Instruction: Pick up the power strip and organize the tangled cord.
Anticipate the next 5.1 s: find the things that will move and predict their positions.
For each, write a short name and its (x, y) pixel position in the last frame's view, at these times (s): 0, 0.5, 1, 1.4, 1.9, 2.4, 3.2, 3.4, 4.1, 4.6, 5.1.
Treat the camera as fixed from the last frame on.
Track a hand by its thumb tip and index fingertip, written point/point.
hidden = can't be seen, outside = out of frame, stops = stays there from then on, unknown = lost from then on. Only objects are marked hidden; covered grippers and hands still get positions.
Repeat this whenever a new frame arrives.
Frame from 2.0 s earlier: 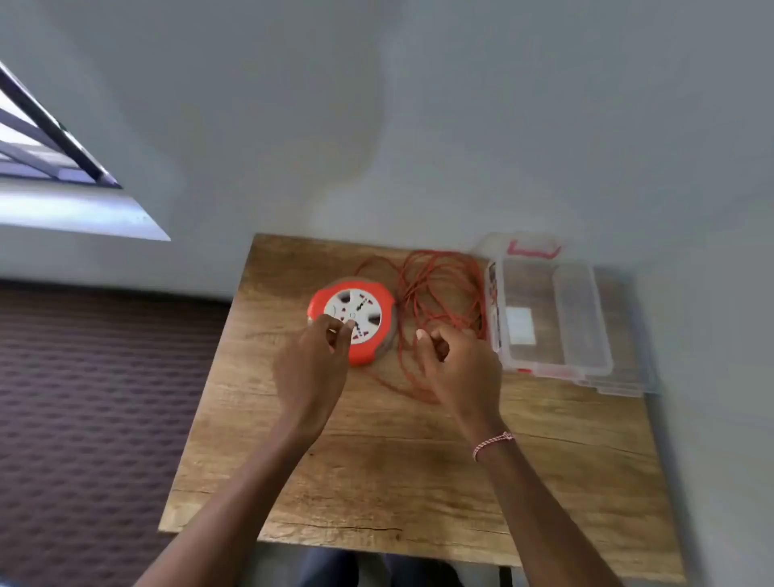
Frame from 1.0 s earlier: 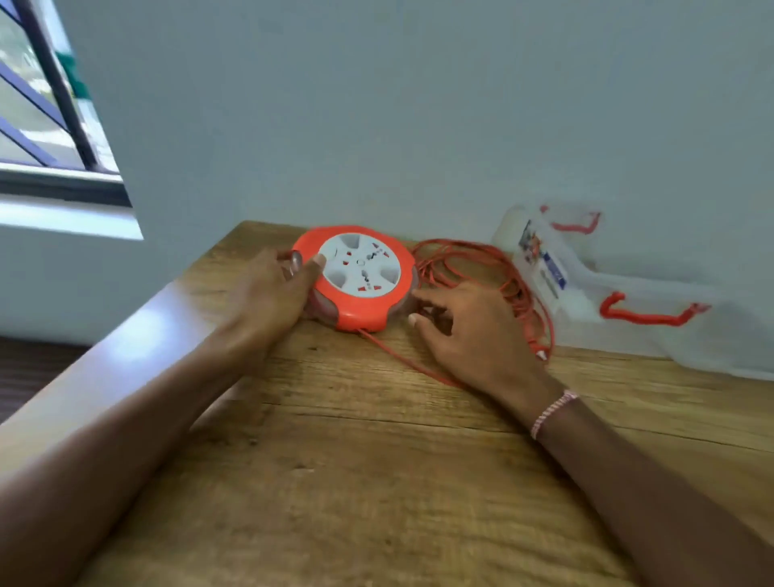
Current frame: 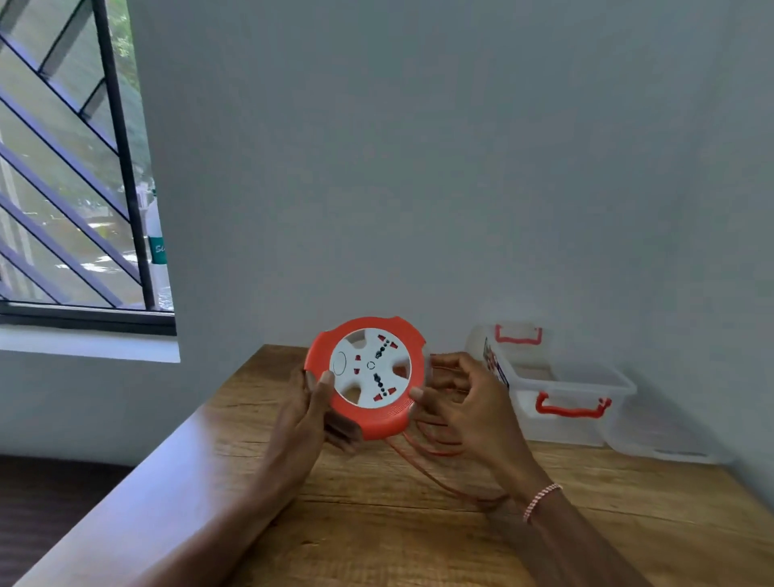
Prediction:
round orange and white power strip reel with cord: (368, 373) (375, 370) (403, 369) (398, 367) (400, 377) (392, 369) (387, 373) (396, 374) (390, 368) (402, 382) (386, 354)
left hand: (329, 374)/(331, 357) (346, 375)/(333, 351) (380, 366)/(362, 331) (362, 366)/(356, 338) (371, 372)/(354, 337) (356, 363)/(343, 339) (354, 358)/(344, 332) (362, 362)/(350, 335) (361, 356)/(347, 331) (367, 357)/(364, 333) (331, 346)/(342, 327)
right hand: (410, 389)/(429, 358) (370, 399)/(388, 339) (400, 349)/(433, 344) (412, 379)/(432, 344) (396, 404)/(408, 346) (424, 352)/(425, 358) (383, 400)/(393, 346) (381, 379)/(409, 336) (401, 397)/(400, 338) (384, 382)/(417, 348) (424, 357)/(432, 335)

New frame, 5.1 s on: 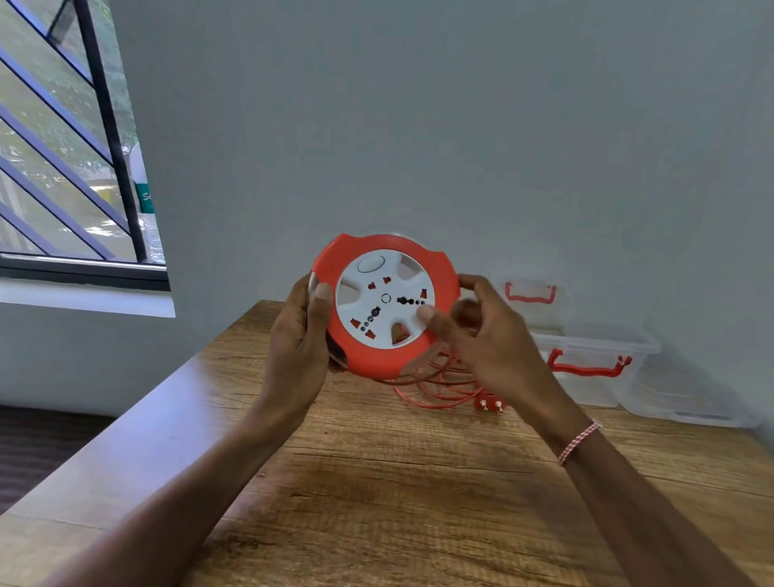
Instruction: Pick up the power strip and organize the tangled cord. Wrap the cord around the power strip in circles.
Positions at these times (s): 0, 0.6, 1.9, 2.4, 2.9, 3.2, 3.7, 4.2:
round orange and white power strip reel with cord: (385, 303) (364, 311) (357, 321) (382, 334) (373, 334) (379, 340) (383, 338) (369, 326)
left hand: (323, 291)/(336, 272) (310, 296)/(319, 290) (313, 289)/(330, 281) (338, 305)/(345, 293) (326, 303)/(341, 298) (330, 308)/(346, 296) (342, 308)/(343, 293) (325, 298)/(325, 285)
right hand: (426, 304)/(437, 283) (438, 370)/(427, 369) (371, 340)/(352, 293) (368, 324)/(407, 315) (386, 358)/(371, 312) (383, 365)/(366, 320) (369, 332)/(405, 316) (393, 348)/(378, 304)

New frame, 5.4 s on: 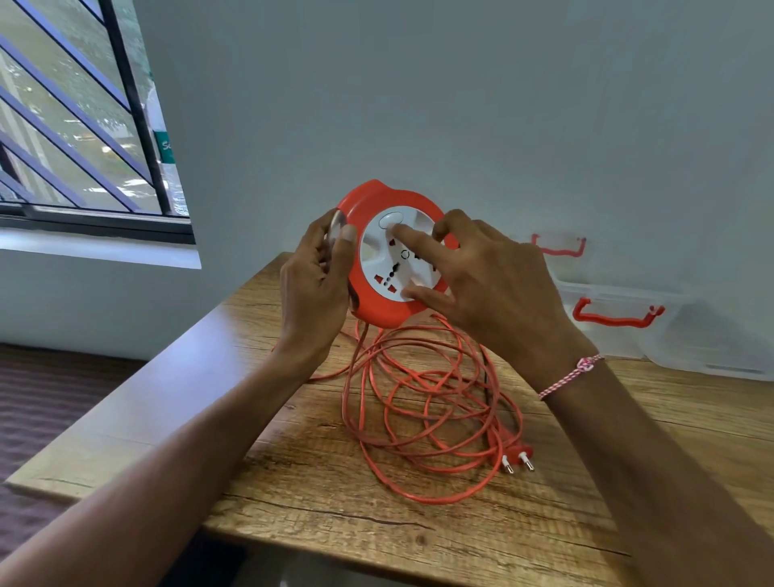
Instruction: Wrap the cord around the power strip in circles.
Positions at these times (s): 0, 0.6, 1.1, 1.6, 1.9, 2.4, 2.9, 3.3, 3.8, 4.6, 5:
round orange and white power strip reel with cord: (392, 254) (401, 268) (406, 266) (399, 258) (407, 267) (397, 255) (407, 259) (409, 259) (404, 260) (406, 263) (414, 269)
left hand: (346, 227)/(349, 214) (354, 233)/(366, 215) (358, 232)/(374, 220) (352, 231)/(355, 213) (361, 236)/(367, 219) (347, 228)/(351, 212) (358, 234)/(361, 209) (361, 235)/(355, 213) (356, 234)/(356, 211) (360, 235)/(359, 211) (371, 240)/(372, 218)
right hand: (409, 284)/(409, 220) (417, 289)/(390, 241) (396, 289)/(409, 235) (406, 278)/(420, 231) (395, 293)/(409, 234) (415, 256)/(435, 230) (394, 286)/(413, 230) (415, 234)/(438, 247) (391, 279)/(416, 230) (397, 287)/(408, 230) (409, 239)/(442, 253)

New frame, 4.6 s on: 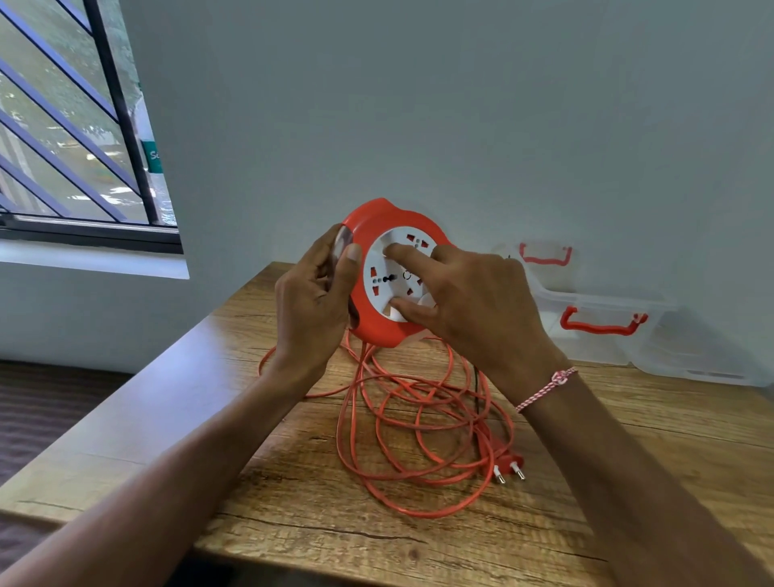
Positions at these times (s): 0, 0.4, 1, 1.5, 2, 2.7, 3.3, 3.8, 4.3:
right hand: (387, 298)/(398, 241) (399, 251)/(432, 263) (391, 303)/(393, 245) (392, 268)/(427, 244) (404, 300)/(384, 256) (398, 260)/(435, 252) (386, 292)/(422, 252) (402, 290)/(414, 244) (393, 317)/(396, 260)

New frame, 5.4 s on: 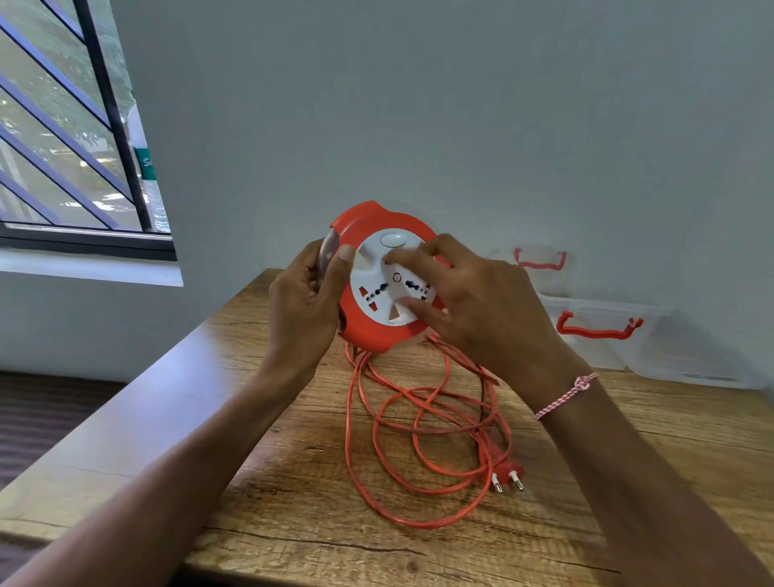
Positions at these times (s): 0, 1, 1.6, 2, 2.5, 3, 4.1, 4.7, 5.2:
round orange and white power strip reel with cord: (386, 276) (389, 277) (398, 288) (385, 274) (394, 283) (386, 269) (384, 270) (406, 281) (383, 268)
left hand: (344, 247)/(348, 263) (346, 247)/(351, 255) (359, 255)/(360, 252) (343, 244)/(346, 261) (352, 251)/(355, 256) (340, 244)/(347, 258) (347, 243)/(351, 245) (366, 253)/(365, 237) (342, 244)/(344, 239)
right hand: (400, 300)/(397, 251) (392, 292)/(414, 254) (381, 283)/(418, 261) (394, 281)/(414, 255) (378, 304)/(403, 252) (390, 282)/(412, 253) (382, 287)/(411, 249) (384, 270)/(428, 257) (391, 297)/(394, 243)

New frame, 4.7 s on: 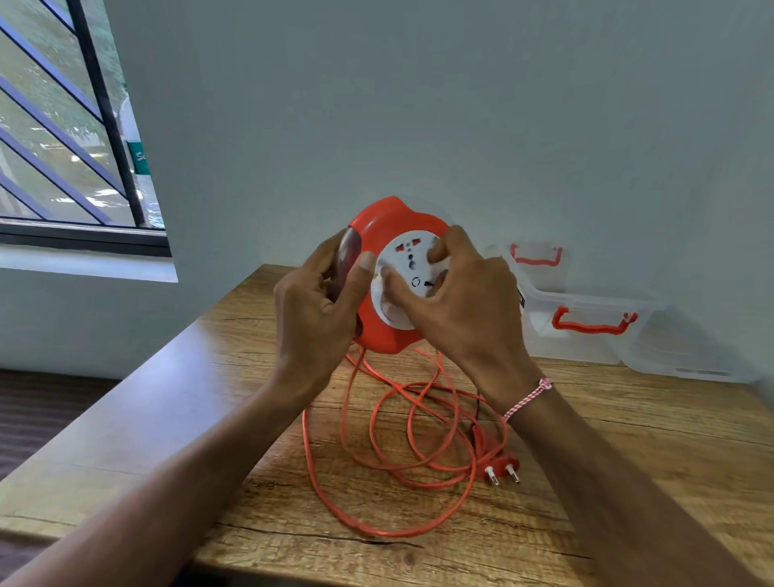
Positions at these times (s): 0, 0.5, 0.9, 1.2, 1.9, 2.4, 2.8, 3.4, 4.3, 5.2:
round orange and white power strip reel with cord: (403, 276) (380, 263) (398, 277) (392, 274) (399, 279) (388, 271) (391, 273) (391, 270) (400, 282) (394, 274)
left hand: (363, 247)/(362, 232) (338, 239)/(341, 234) (359, 247)/(359, 238) (354, 246)/(353, 237) (358, 250)/(362, 251) (346, 244)/(351, 252) (349, 245)/(354, 256) (348, 246)/(346, 239) (361, 253)/(357, 239) (354, 244)/(355, 249)
right hand: (381, 265)/(425, 252) (389, 292)/(391, 238) (378, 285)/(415, 250) (392, 254)/(429, 261) (381, 279)/(419, 252) (393, 290)/(403, 244) (387, 301)/(384, 243) (392, 264)/(427, 248) (389, 263)/(428, 268) (378, 303)/(397, 243)

